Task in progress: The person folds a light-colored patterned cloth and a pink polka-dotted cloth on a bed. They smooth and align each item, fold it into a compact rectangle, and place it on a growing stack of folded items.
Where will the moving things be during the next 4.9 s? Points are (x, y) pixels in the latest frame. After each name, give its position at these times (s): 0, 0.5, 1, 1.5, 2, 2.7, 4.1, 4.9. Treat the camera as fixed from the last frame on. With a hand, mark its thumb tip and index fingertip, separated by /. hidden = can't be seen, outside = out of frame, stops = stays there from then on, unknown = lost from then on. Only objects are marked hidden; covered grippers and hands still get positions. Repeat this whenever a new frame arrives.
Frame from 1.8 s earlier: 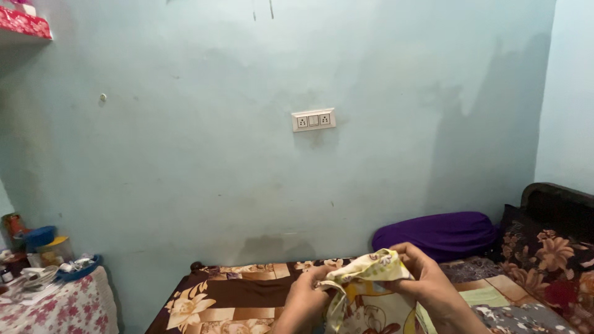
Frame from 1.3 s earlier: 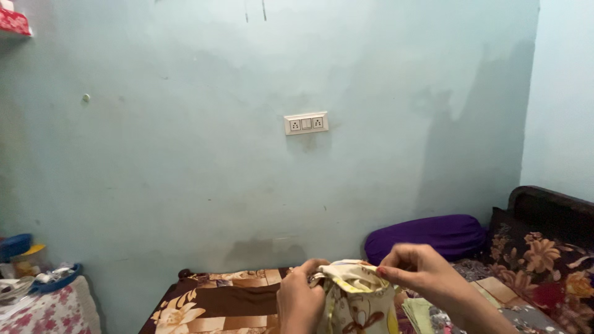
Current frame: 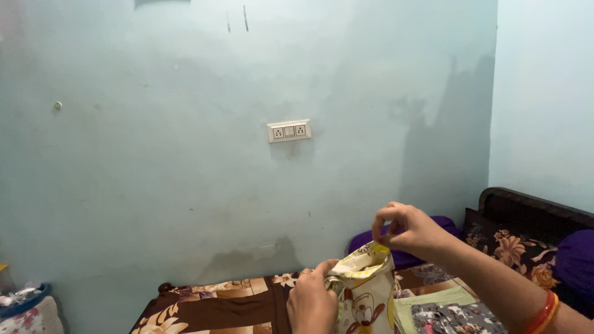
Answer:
cream cloth with cartoon animal print: (364, 292) (377, 296) (388, 291) (371, 288) (400, 286) (315, 278) (310, 262) (291, 187)
left hand: (325, 293)/(334, 260) (337, 288)/(345, 252) (344, 287)/(350, 254) (326, 269)/(336, 234) (252, 269)/(260, 267) (230, 259)/(219, 263) (266, 205)/(272, 194) (154, 31)/(172, 33)
right hand: (380, 245)/(378, 241) (390, 269)/(398, 264) (399, 253)/(404, 250) (408, 263)/(385, 257) (414, 240)/(428, 239) (385, 236)/(388, 240) (372, 262)/(367, 253) (356, 73)/(351, 45)

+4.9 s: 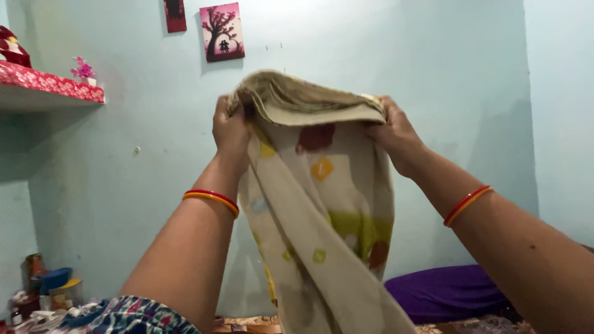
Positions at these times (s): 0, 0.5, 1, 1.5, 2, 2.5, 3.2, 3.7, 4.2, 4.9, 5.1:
cream cloth with cartoon animal print: (317, 209) (338, 220) (327, 221) (313, 225) (333, 237) (330, 252) (324, 196) (320, 194) (334, 272) (329, 270) (324, 239)
left hand: (233, 102)/(242, 102) (242, 130)/(252, 127) (242, 141)/(256, 137) (239, 135)/(245, 131) (252, 159)/(251, 169) (269, 185)/(273, 190) (236, 128)/(238, 119) (224, 88)/(230, 91) (257, 208)/(259, 212) (258, 210)/(263, 211) (256, 161)/(256, 167)
right hand: (366, 126)/(362, 107) (381, 135)/(376, 124) (384, 123)/(384, 123) (385, 136)/(376, 130) (391, 149)/(396, 154) (400, 189)/(389, 190) (376, 116)/(367, 117) (381, 98)/(382, 99) (395, 220)/(397, 221) (381, 205)/(374, 201) (386, 158)/(384, 147)

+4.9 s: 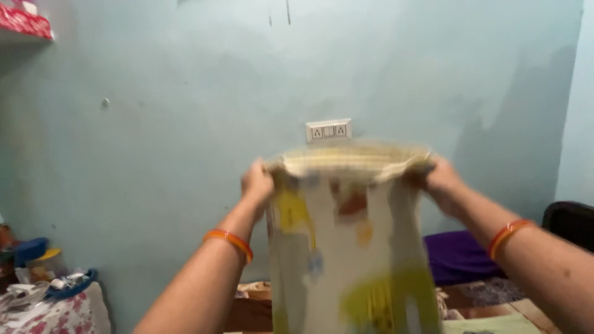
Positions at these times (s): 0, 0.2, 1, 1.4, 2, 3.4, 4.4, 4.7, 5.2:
cream cloth with cartoon animal print: (351, 241) (349, 208) outside outside outside outside outside outside outside
left hand: (264, 173)/(271, 175) (261, 112)/(261, 120) (251, 254)/(254, 262) (284, 308)/(283, 319) outside outside outside outside outside
right hand: (415, 165)/(406, 160) (434, 104)/(431, 89) (484, 251)/(473, 261) (459, 319)/(455, 327) outside outside outside outside outside

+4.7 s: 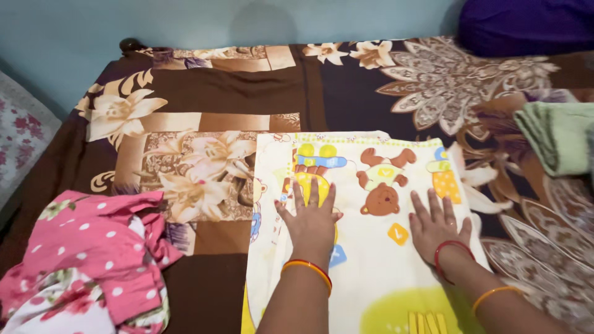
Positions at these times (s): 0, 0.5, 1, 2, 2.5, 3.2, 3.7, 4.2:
cream cloth with cartoon animal print: (362, 241) (375, 286) (374, 306) outside outside hidden hidden hidden
left hand: (340, 216)/(333, 184) (337, 313)/(335, 271) outside outside outside unknown
right hand: (412, 217)/(414, 192) (444, 310)/(438, 271) outside outside outside unknown

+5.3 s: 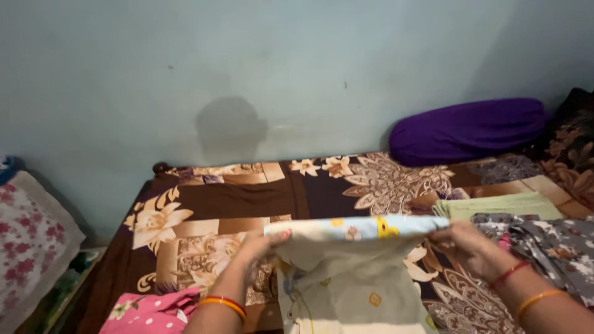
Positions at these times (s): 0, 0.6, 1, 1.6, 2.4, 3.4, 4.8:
cream cloth with cartoon animal print: (353, 274) (350, 299) (346, 314) (354, 312) (351, 314) (357, 316) (348, 301)
left hand: (290, 233)/(286, 233) outside (317, 333)/(290, 297) outside/(305, 287) outside/(305, 290) outside/(303, 290) outside/(311, 332)
right hand: (431, 235)/(424, 230) (428, 303)/(435, 311) (402, 305)/(403, 283) (387, 283)/(384, 262) (356, 255)/(363, 243) (341, 316)/(330, 290) outside/(379, 322)

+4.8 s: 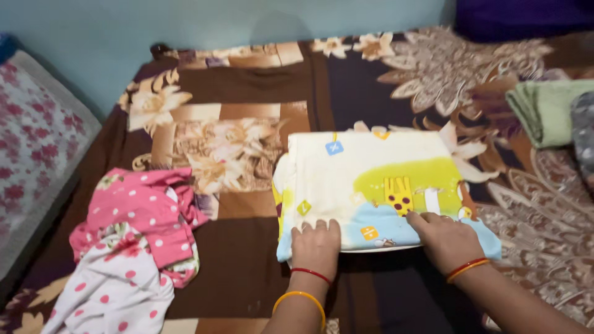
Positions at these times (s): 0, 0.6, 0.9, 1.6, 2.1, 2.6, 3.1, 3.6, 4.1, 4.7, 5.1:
cream cloth with cartoon animal print: (376, 193) (426, 164) (389, 174) (375, 186) (373, 177) (373, 175) (370, 184) (376, 186) (392, 212) (347, 198) (347, 200)
left hand: (327, 238)/(329, 222) (331, 125)/(332, 106) (303, 124)/(306, 104) (339, 175)/(338, 171) (361, 194)/(356, 161) (341, 144)/(327, 116) (347, 182)/(318, 153) (324, 186)/(305, 190) (330, 225)/(329, 224) (327, 185)/(333, 192) (339, 200)/(347, 197)
right hand: (426, 234)/(412, 218) (491, 127)/(466, 121) (450, 124)/(441, 104) (416, 195)/(418, 187) (396, 196)/(388, 174) (408, 157)/(423, 135) (423, 179)/(458, 160) (437, 202)/(443, 208) (483, 242)/(478, 245) (369, 233)/(365, 188) (354, 222)/(364, 199)

